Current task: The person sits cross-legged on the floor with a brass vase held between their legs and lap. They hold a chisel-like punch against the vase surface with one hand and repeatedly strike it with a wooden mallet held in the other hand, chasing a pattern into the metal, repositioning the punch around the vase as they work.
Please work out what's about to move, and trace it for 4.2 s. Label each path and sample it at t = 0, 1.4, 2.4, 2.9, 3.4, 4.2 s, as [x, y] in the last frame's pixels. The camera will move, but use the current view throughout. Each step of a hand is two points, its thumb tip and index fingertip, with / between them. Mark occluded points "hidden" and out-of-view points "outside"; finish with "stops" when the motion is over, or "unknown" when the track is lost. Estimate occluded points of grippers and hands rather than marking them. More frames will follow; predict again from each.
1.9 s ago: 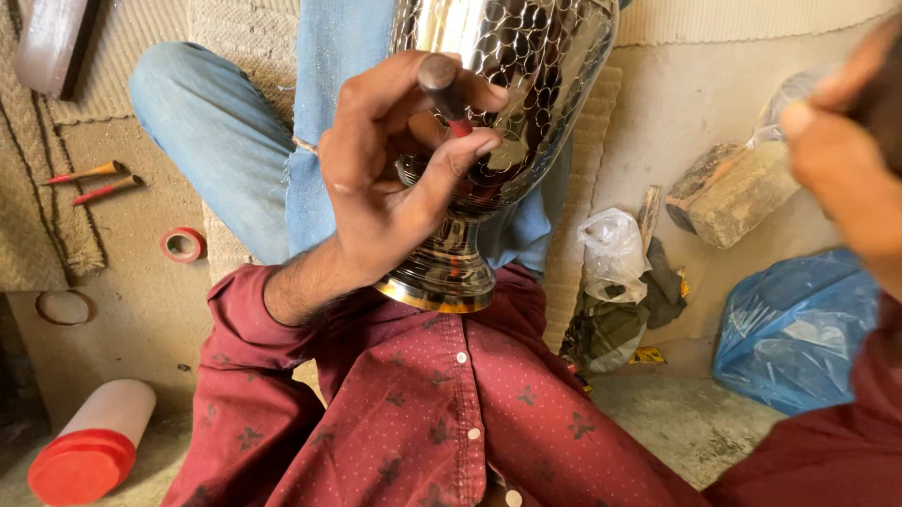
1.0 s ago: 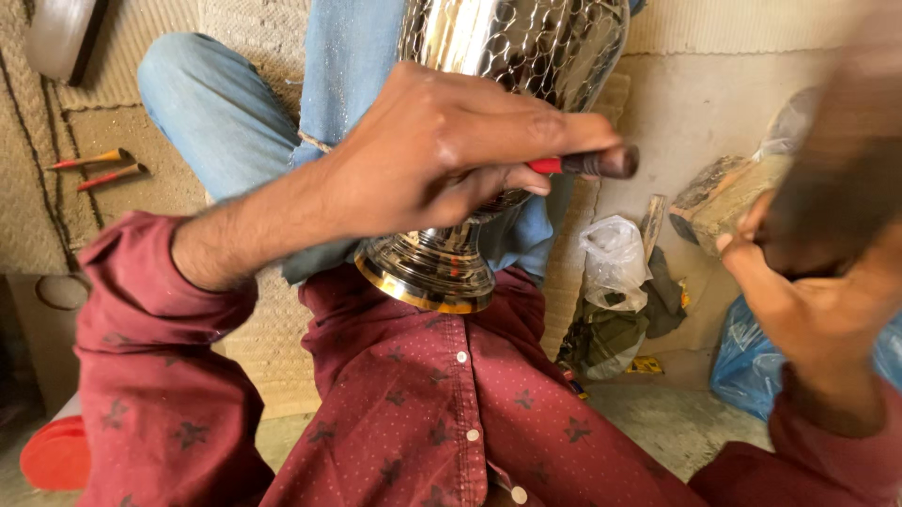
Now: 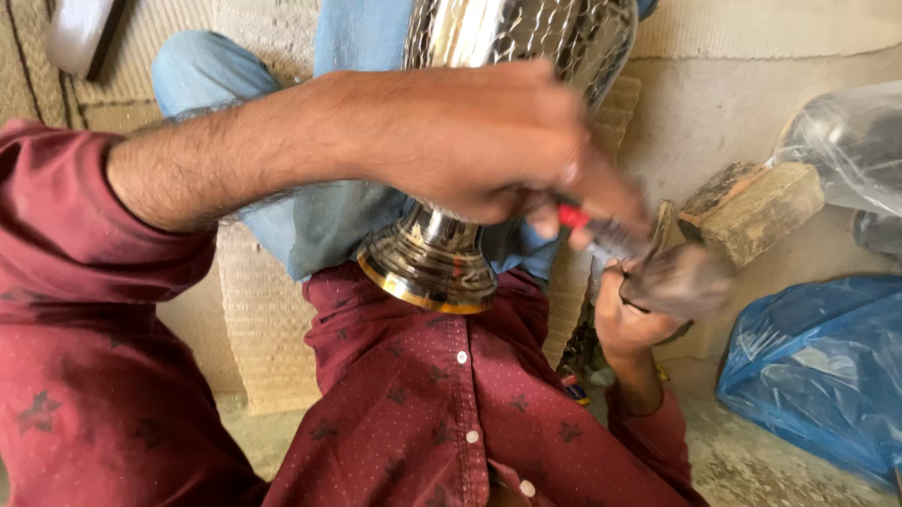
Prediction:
red-banded metal punch: [586, 224] [468, 150] [512, 169] [518, 175] [570, 222] [569, 238]
dark wooden mallet: [679, 282] [684, 133] [853, 151] [668, 159] [715, 262] [668, 275]
left hand: [562, 238]/[652, 256] [491, 160]/[451, 107] [522, 179]/[533, 139] [524, 189]/[539, 156] [497, 206]/[616, 217] [535, 238]/[622, 258]
right hand: [620, 262]/[646, 260] [713, 205]/[817, 172] [784, 216]/[790, 199] [764, 253]/[776, 219] [672, 261]/[739, 244] [610, 263]/[674, 264]

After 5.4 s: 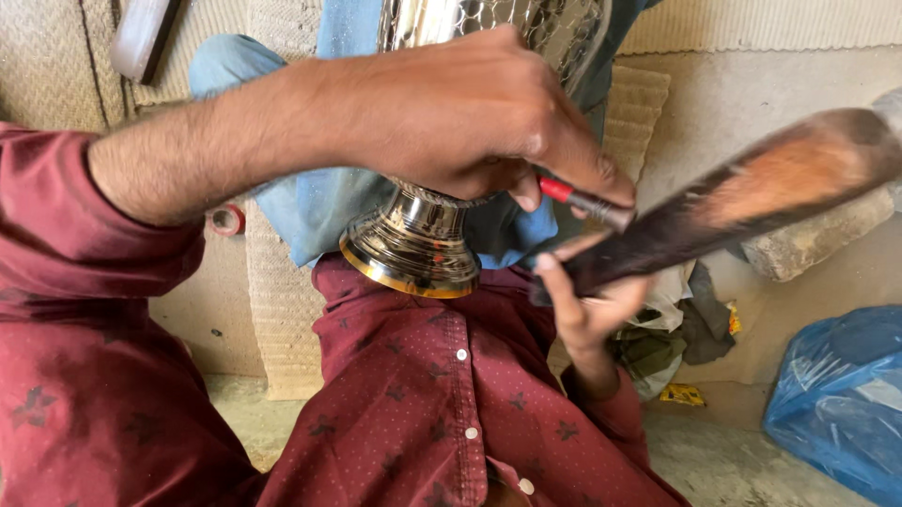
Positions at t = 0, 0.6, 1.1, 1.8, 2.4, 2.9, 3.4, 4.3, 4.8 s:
red-banded metal punch: [571, 196] [567, 207] [562, 172] [509, 128] [535, 130] [557, 132] [578, 183] [582, 200] [593, 174]
dark wooden mallet: [733, 201] [756, 274] [826, 274] [672, 133] [631, 101] [782, 141] [701, 239] [747, 316] [729, 251]
left hand: [529, 212]/[632, 201] [520, 211]/[619, 219] [495, 169]/[607, 136] [503, 132]/[535, 73] [473, 129]/[440, 97] [531, 148]/[606, 94] [533, 202]/[647, 201] [548, 210]/[647, 238] [542, 176]/[654, 179]
right hand: [550, 253]/[604, 233] [645, 255]/[739, 257] [711, 250]/[863, 248] [754, 198]/[839, 133] [820, 190]/[826, 108] [729, 237]/[811, 174] [624, 256]/[727, 240] [627, 270]/[739, 290] [639, 248]/[746, 241]

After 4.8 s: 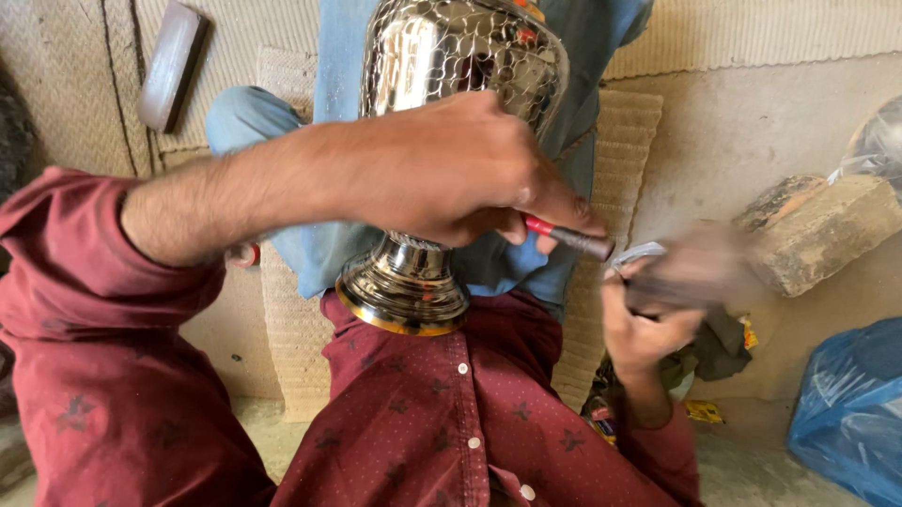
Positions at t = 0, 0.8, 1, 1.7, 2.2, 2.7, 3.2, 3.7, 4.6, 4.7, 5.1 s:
red-banded metal punch: [552, 231] [516, 189] [500, 187] [430, 171] [466, 176] [512, 153] [551, 237] [556, 220] [547, 165] [524, 147] [501, 154]
dark wooden mallet: [691, 275] [653, 179] [670, 138] [592, 140] [627, 129] [681, 177] [758, 318] [667, 264] [818, 145] [769, 112] [747, 88]
left hand: [515, 233]/[598, 235] [482, 200]/[545, 150] [476, 196]/[510, 158] [454, 184]/[412, 148] [470, 188]/[460, 154] [497, 182]/[541, 123] [519, 254]/[618, 255] [507, 223]/[609, 220] [530, 182]/[590, 125] [526, 173]/[568, 104] [481, 163]/[513, 106]
right hand: [618, 273]/[701, 267] [695, 225]/[749, 177] [701, 196]/[769, 114] [750, 219]/[710, 132] [718, 206]/[729, 105] [670, 234]/[735, 174] [629, 283]/[718, 293] [636, 263]/[685, 251] [704, 203]/[772, 151] [717, 191]/[775, 132] [736, 188]/[787, 75]

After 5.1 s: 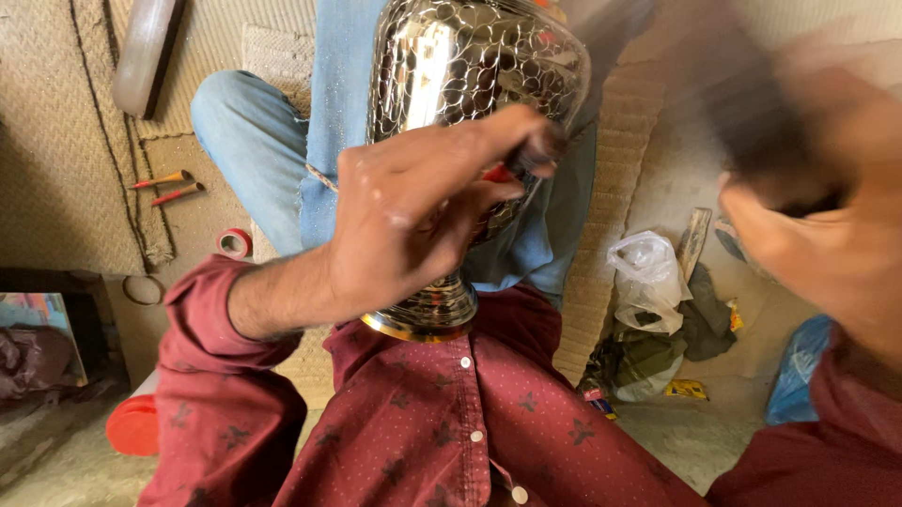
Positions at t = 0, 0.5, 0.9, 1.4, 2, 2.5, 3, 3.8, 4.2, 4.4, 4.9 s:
red-banded metal punch: [510, 169] [463, 173] [459, 194] [440, 192] [435, 172] [479, 166] [567, 187] [552, 261] [568, 232] [563, 243] [566, 200]
dark wooden mallet: [747, 99] [605, 109] [592, 146] [611, 96] [615, 90] [626, 116] [742, 204] [670, 333] [732, 320] [771, 372] [697, 211]
left hand: [489, 174]/[525, 126] [471, 177]/[448, 145] [465, 193]/[429, 161] [462, 204]/[422, 175] [468, 184]/[413, 157] [493, 172]/[463, 137] [536, 211]/[618, 168] [518, 257]/[593, 287] [528, 241]/[632, 245] [523, 243]/[626, 263] [495, 205]/[625, 179]
right hand: [730, 195]/[787, 90] [756, 185]/[750, 57] [755, 190]/[711, 77] [778, 196]/[696, 102] [791, 178]/[715, 73] [792, 189]/[739, 74] [638, 246]/[724, 218] [618, 276]/[668, 291] [632, 272]/[678, 273] [641, 266]/[678, 279] [671, 249]/[773, 219]

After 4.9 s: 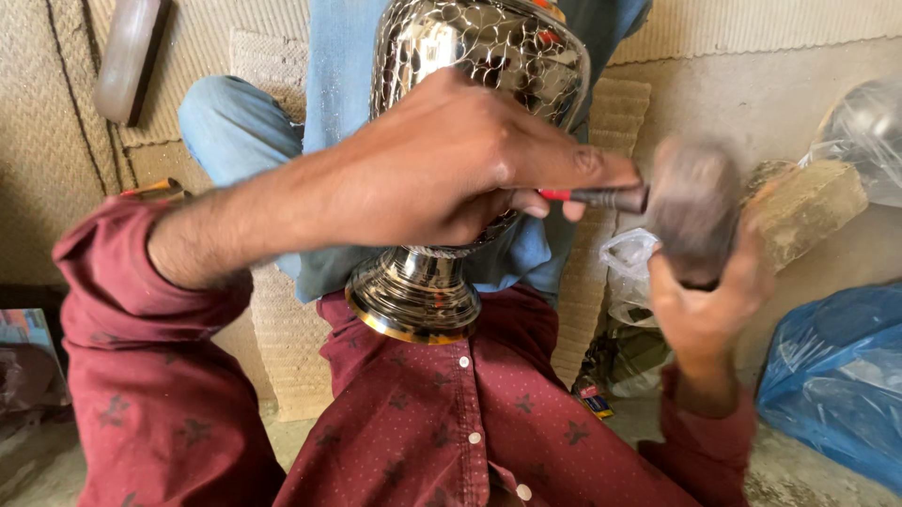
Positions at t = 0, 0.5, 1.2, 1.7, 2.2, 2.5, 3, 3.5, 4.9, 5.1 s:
red-banded metal punch: [575, 196] [513, 141] [300, 228] [384, 168] [470, 108] [516, 142] [530, 151] [522, 149] [561, 217] [557, 197]
dark wooden mallet: [695, 211] [759, 90] [687, 89] [744, 327] [833, 172] [874, 234] [886, 280] outside outside [877, 158]
left hand: [500, 202]/[639, 174] [504, 149]/[537, 73] [359, 269]/[353, 238] outside/[358, 498] [483, 145]/[464, 54] [531, 177]/[531, 79] [531, 184]/[540, 90] [514, 173]/[518, 100] [537, 234]/[608, 183] [534, 206]/[590, 158]
right hand: [667, 250]/[772, 219] [758, 176]/[842, 75] [702, 183]/[797, 26] [543, 238]/[585, 226] [638, 248]/[728, 173] [736, 237]/[869, 171] outside [856, 168]/[889, 134] [833, 259]/outside [818, 243]/outside

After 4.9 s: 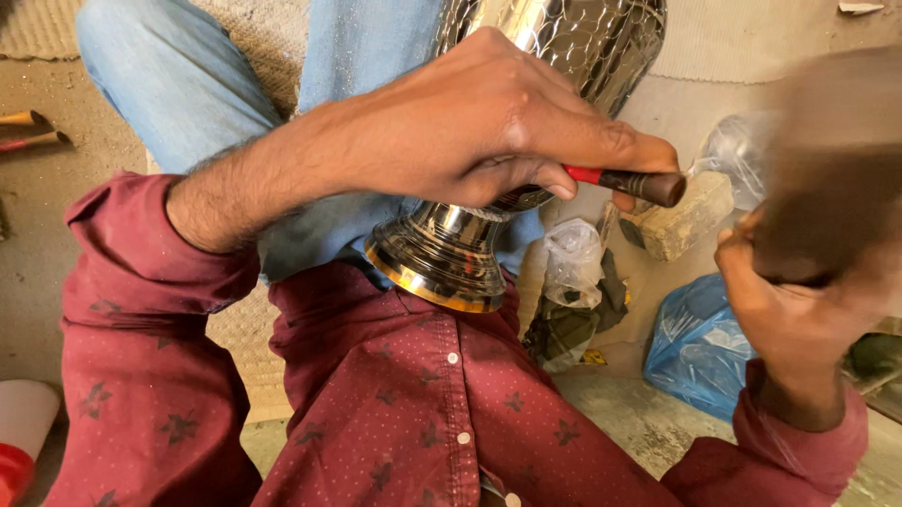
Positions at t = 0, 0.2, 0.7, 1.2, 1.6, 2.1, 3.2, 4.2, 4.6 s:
red-banded metal punch: [606, 179] [598, 161] [569, 133] [579, 148] [586, 164] [592, 208] [537, 127] [587, 198] [578, 221]
dark wooden mallet: [832, 176] [809, 154] [877, 212] [745, 141] [761, 174] [804, 244] [832, 118] [792, 182] [837, 349]
left hand: [569, 199]/[672, 144] [561, 171]/[653, 119] [551, 164]/[598, 76] [554, 179]/[613, 111] [552, 184]/[626, 130] [556, 231]/[654, 208] [535, 153]/[558, 82] [557, 220]/[638, 178] [548, 237]/[649, 234]
right hand: [752, 240]/[864, 192] [752, 224]/[854, 165] [831, 214]/[831, 216] [770, 219]/[768, 233] [766, 248]/[794, 230] [705, 262]/[814, 253] [733, 205]/[885, 104] [728, 237]/[843, 220] [725, 266]/[822, 283]

